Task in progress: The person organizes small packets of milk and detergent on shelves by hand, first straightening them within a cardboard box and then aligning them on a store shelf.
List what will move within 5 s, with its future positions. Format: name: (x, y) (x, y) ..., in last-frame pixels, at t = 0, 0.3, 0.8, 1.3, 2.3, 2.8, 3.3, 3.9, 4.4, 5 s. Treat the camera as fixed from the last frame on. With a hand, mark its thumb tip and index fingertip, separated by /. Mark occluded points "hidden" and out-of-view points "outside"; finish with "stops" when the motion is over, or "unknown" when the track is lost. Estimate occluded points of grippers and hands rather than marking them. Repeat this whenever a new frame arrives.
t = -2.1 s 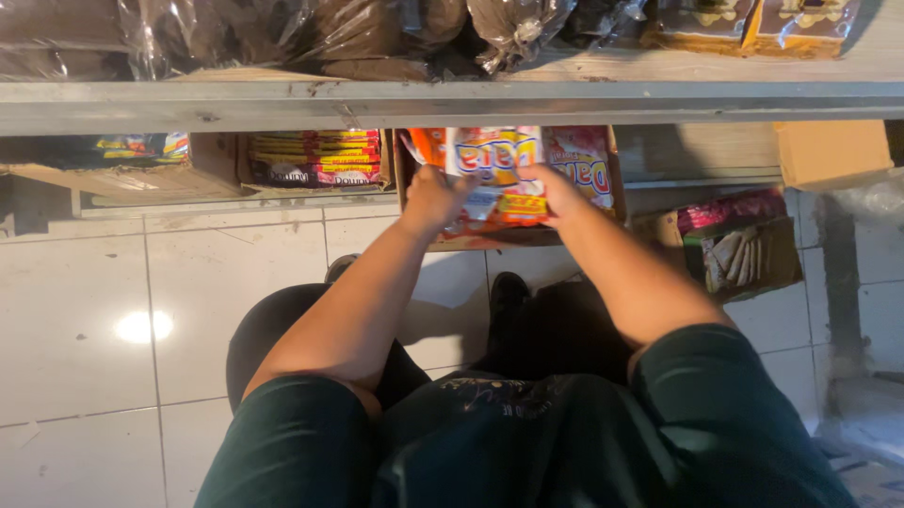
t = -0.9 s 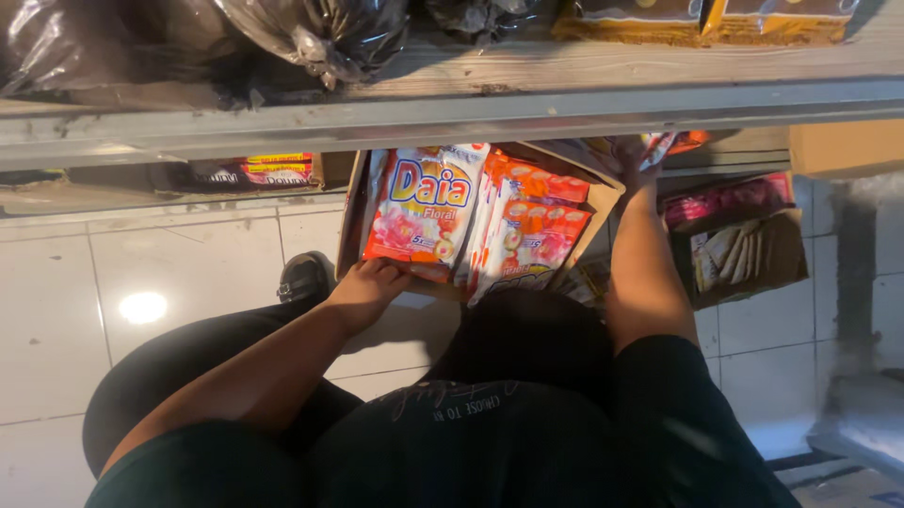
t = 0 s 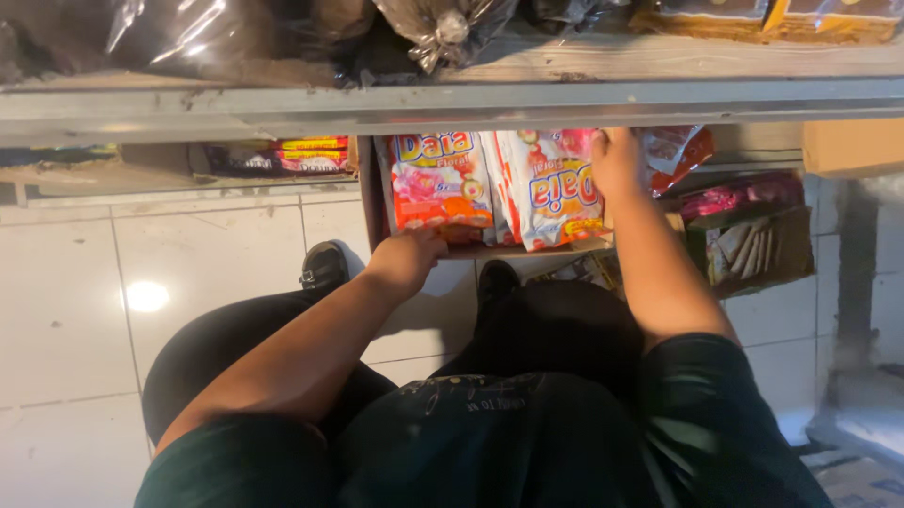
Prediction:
cardboard box of Daia detergent: (492, 186) (485, 179) (480, 181) (480, 183) (483, 176) (481, 173) (482, 169) (485, 169) (475, 156) (472, 164)
Daia Floral detergent packet: (562, 188) (561, 182) (561, 167) (626, 177) (541, 170) (547, 158) stops
Daia Floral detergent packet: hidden hidden hidden (537, 171) (554, 147) (561, 136) (564, 138) (492, 170) (435, 151) (443, 174)
left hand: (430, 259)/(439, 255) (430, 259)/(438, 255) (432, 251)/(441, 236) (440, 250)/(454, 229) (444, 251)/(446, 192) (444, 252)/(450, 194) (439, 251)/(449, 190) (447, 243)/(454, 194) (436, 233)/(456, 203) (444, 228)/(461, 192)
right hand: (598, 135)/(611, 119) (563, 185)/(600, 143) (604, 160)/(612, 153) (657, 173)/(642, 157) (497, 186)/(520, 156) (563, 162)/(571, 165) (587, 162)/(591, 150) (519, 164)/(533, 165) (469, 129)/(481, 128) (636, 114)/(656, 109)

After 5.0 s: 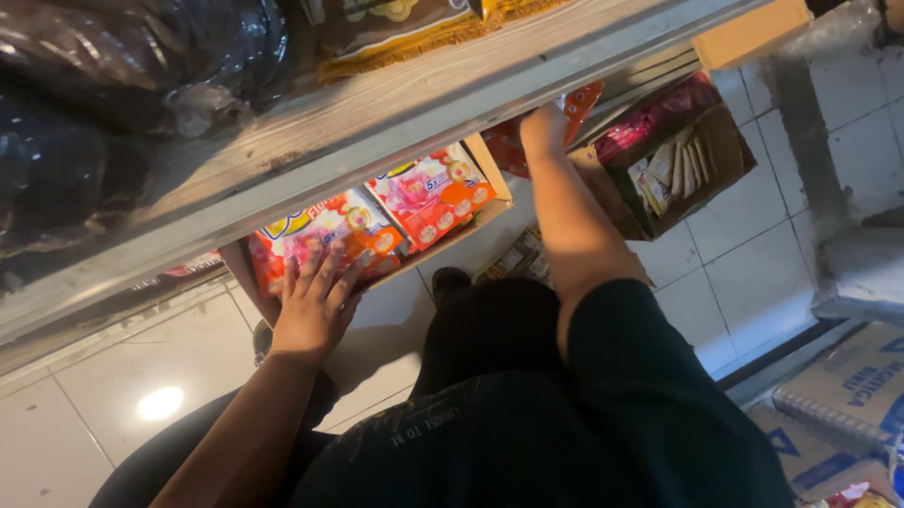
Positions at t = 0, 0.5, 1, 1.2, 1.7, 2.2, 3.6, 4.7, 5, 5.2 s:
cardboard box of Daia detergent: (367, 219) (379, 219) (377, 226) (375, 226) (375, 227) (382, 228) (391, 226) (370, 226) stops
Daia Floral detergent packet: hidden (562, 126) (605, 130) (581, 168) (452, 265) (383, 239) (415, 235) stops
Daia Floral detergent packet: hidden hidden hidden hidden hidden hidden (636, 107) (359, 235) (330, 235) (330, 233)
right hand: (528, 96)/(548, 82) (500, 92)/(517, 56) (653, 88)/(670, 66) (663, 106)/(663, 101) (470, 135)/(461, 122) (400, 258)/(370, 212) (630, 98)/(656, 72) (438, 269)/(378, 208) (385, 269)/(342, 211) (387, 284)/(353, 226)

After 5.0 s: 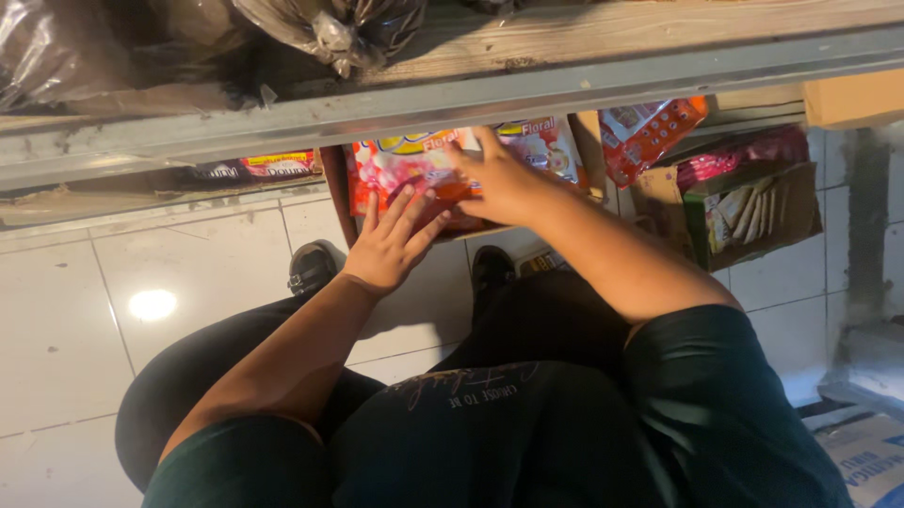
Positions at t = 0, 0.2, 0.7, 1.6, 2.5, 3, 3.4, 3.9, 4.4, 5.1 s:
Daia Floral detergent packet: (412, 172) (411, 171) (430, 185) (430, 185) (430, 185) (430, 185) (430, 185) (430, 185) (430, 185) hidden
Daia Floral detergent packet: hidden hidden hidden (655, 139) (571, 145) (537, 188) (541, 177) stops
Daia Floral detergent packet: hidden hidden hidden hidden hidden hidden hidden (674, 126) (529, 165) (424, 162)
left hand: (422, 241)/(443, 209) (423, 245)/(434, 202) (422, 243)/(442, 198) (428, 247)/(448, 217) (426, 252)/(449, 214) (428, 248)/(452, 212) (435, 256)/(448, 207) (438, 253)/(450, 204) (432, 238)/(446, 192) (433, 237)/(447, 220)
right hand: (464, 211)/(440, 145) (460, 228)/(441, 165) (525, 212)/(514, 174) (666, 104)/(683, 101) (621, 111)/(638, 100) (544, 122)/(551, 107) (557, 138)/(569, 120) (652, 100)/(669, 89) (536, 154)/(551, 110) (469, 213)/(444, 161)

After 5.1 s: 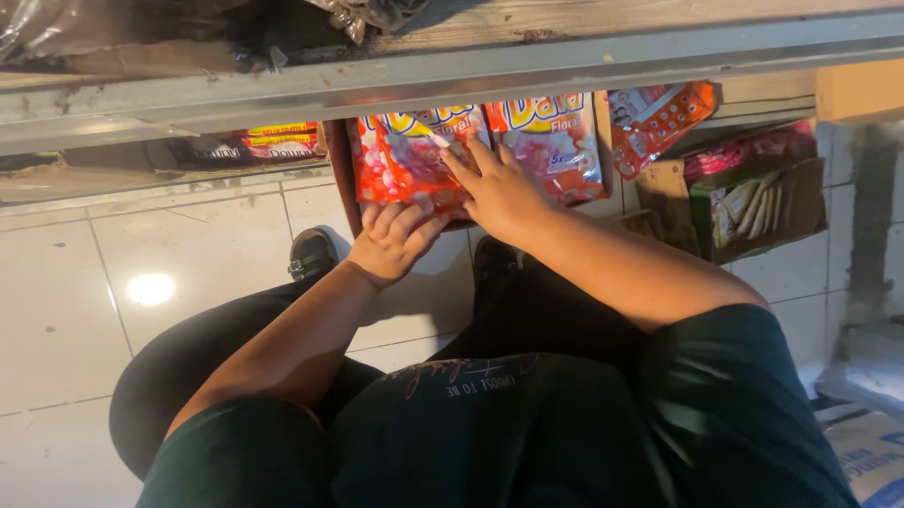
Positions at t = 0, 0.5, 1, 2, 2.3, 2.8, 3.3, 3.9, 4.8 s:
cardboard box of Daia detergent: (469, 152) (482, 153) (538, 160) (511, 154) (528, 150) (534, 102) (483, 116) (397, 165) (373, 153)
Daia Floral detergent packet: hidden hidden (666, 135) (558, 154) (564, 157) (508, 124) stops
Daia Floral detergent packet: hidden hidden hidden hidden hidden hidden (729, 125) (413, 161) (391, 138)
left hand: (427, 233)/(442, 216) (428, 231)/(441, 196) (430, 237)/(456, 196) (434, 239)/(456, 193) (436, 238)/(455, 191) (432, 233)/(446, 189) (424, 222)/(439, 175) (405, 219)/(422, 170) (409, 220)/(417, 177)
right hand: (465, 209)/(441, 155) (461, 228)/(440, 171) (667, 141)/(684, 139) (525, 231)/(508, 186) (548, 205)/(518, 179) (611, 47)/(625, 23) (756, 95)/(766, 80) (446, 71)/(426, 67) (415, 130)/(439, 88)

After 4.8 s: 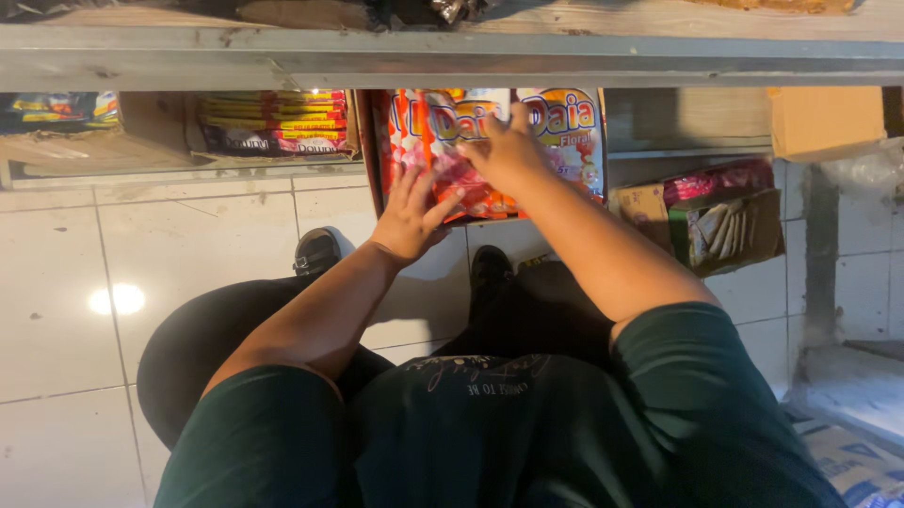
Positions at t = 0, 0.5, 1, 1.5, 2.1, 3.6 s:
cardboard box of Daia detergent: (480, 152) (491, 153) (502, 155) (508, 155) (500, 157) (670, 140)
Daia Floral detergent packet: (466, 148) (491, 149) stops
left hand: (447, 232)/(465, 191) (439, 227)/(461, 178) (432, 200)/(458, 141) (428, 167)/(428, 122) (408, 168)/(387, 113) (676, 403)/(724, 379)
right hand: (464, 149)/(489, 114) (580, 138)/(609, 114) (607, 132)/(602, 127) (599, 124)/(588, 125) (565, 123)/(559, 119) (683, 299)/(702, 291)

